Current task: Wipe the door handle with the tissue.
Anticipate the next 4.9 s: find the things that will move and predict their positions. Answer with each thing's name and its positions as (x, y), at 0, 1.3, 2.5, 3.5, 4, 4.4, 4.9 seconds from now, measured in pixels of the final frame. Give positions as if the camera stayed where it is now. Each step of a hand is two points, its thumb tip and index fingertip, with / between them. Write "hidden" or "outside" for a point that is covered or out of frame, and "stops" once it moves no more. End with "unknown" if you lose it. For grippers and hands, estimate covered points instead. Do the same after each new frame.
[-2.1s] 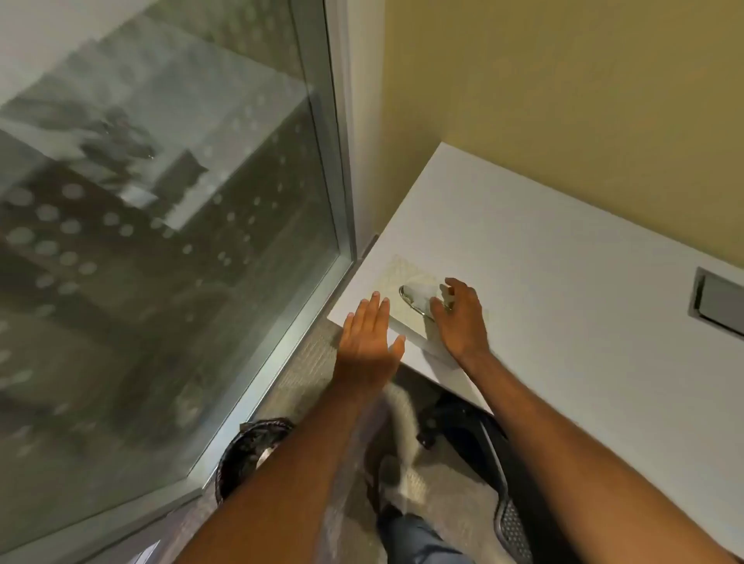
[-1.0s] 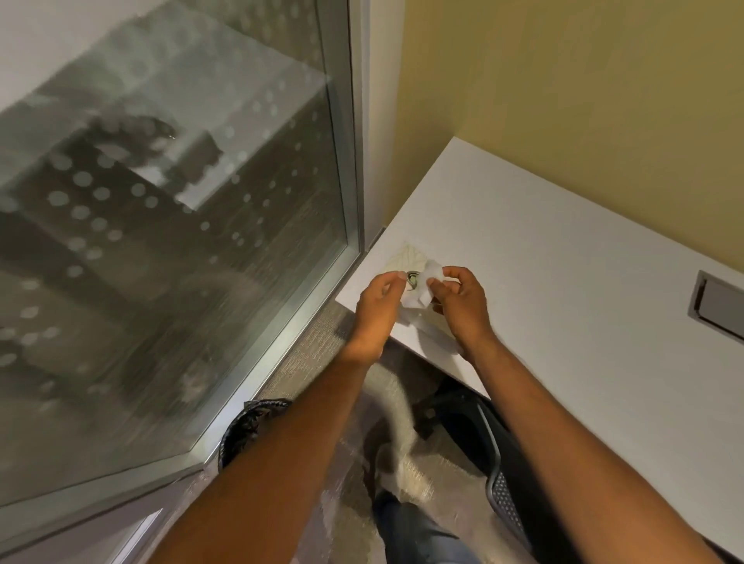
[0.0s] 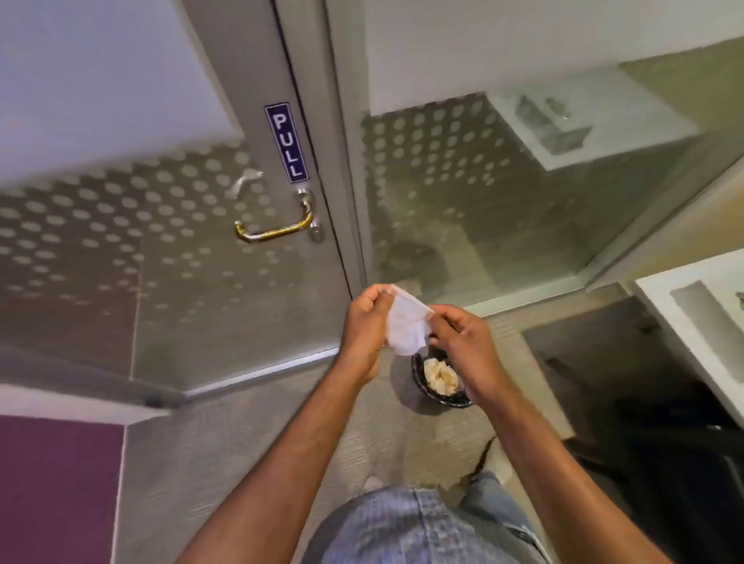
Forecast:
white tissue: (407, 322) (290, 275) (273, 229) (277, 226) (277, 227) (275, 227) (279, 237)
left hand: (386, 294)/(396, 299) (241, 251)/(255, 261) (197, 225)/(198, 219) (149, 101)/(97, 44) (156, 104)/(102, 43) (153, 104)/(104, 48) (154, 102)/(109, 50)
right hand: (423, 318)/(412, 315) (304, 244)/(296, 249) (228, 232)/(256, 237) (257, 236)/(262, 232) (221, 211)/(254, 241) (255, 238)/(260, 232) (229, 214)/(252, 244)

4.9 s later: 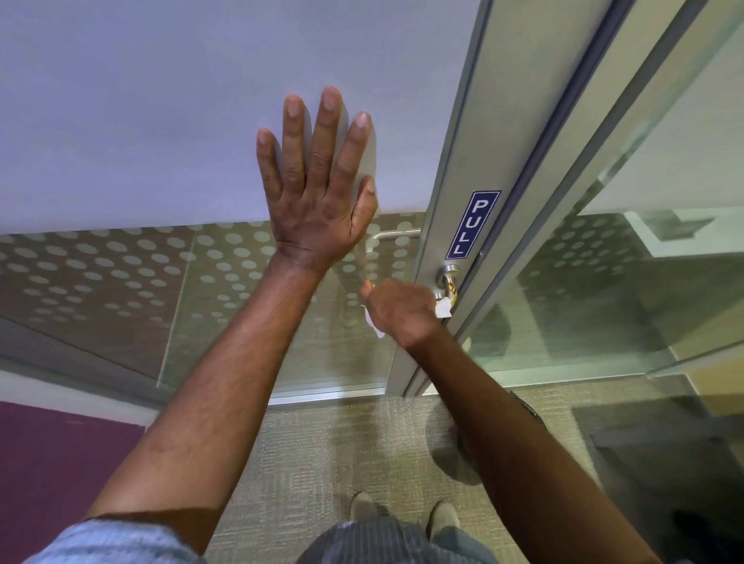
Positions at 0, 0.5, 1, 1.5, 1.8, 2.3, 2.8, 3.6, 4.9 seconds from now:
white tissue: (413, 312) (416, 307) (408, 302) (443, 302) (420, 298) (429, 303) (433, 306) (456, 313) (460, 291)
right hand: (368, 279)/(379, 311) (378, 302)/(384, 292) (367, 298)/(383, 299) (364, 279)/(392, 316) (388, 308)/(394, 310) (439, 304)/(455, 283) (452, 282)/(442, 292) (453, 313)/(446, 298) (458, 299)/(452, 283)

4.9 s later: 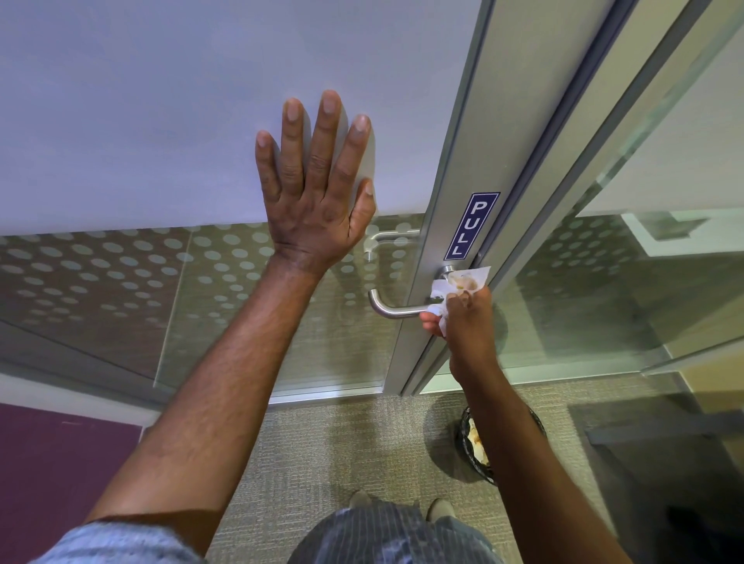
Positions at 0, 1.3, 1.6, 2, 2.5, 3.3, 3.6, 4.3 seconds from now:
white tissue: (458, 292) (450, 280) (448, 280) (444, 288) (437, 299) (438, 307) (416, 309) (378, 308)
right hand: (456, 300)/(451, 284) (450, 284)/(437, 287) (450, 278)/(440, 281) (448, 280)/(427, 284) (440, 299)/(411, 323) (450, 318)/(448, 284) (428, 325)/(426, 308) (382, 311)/(395, 305)

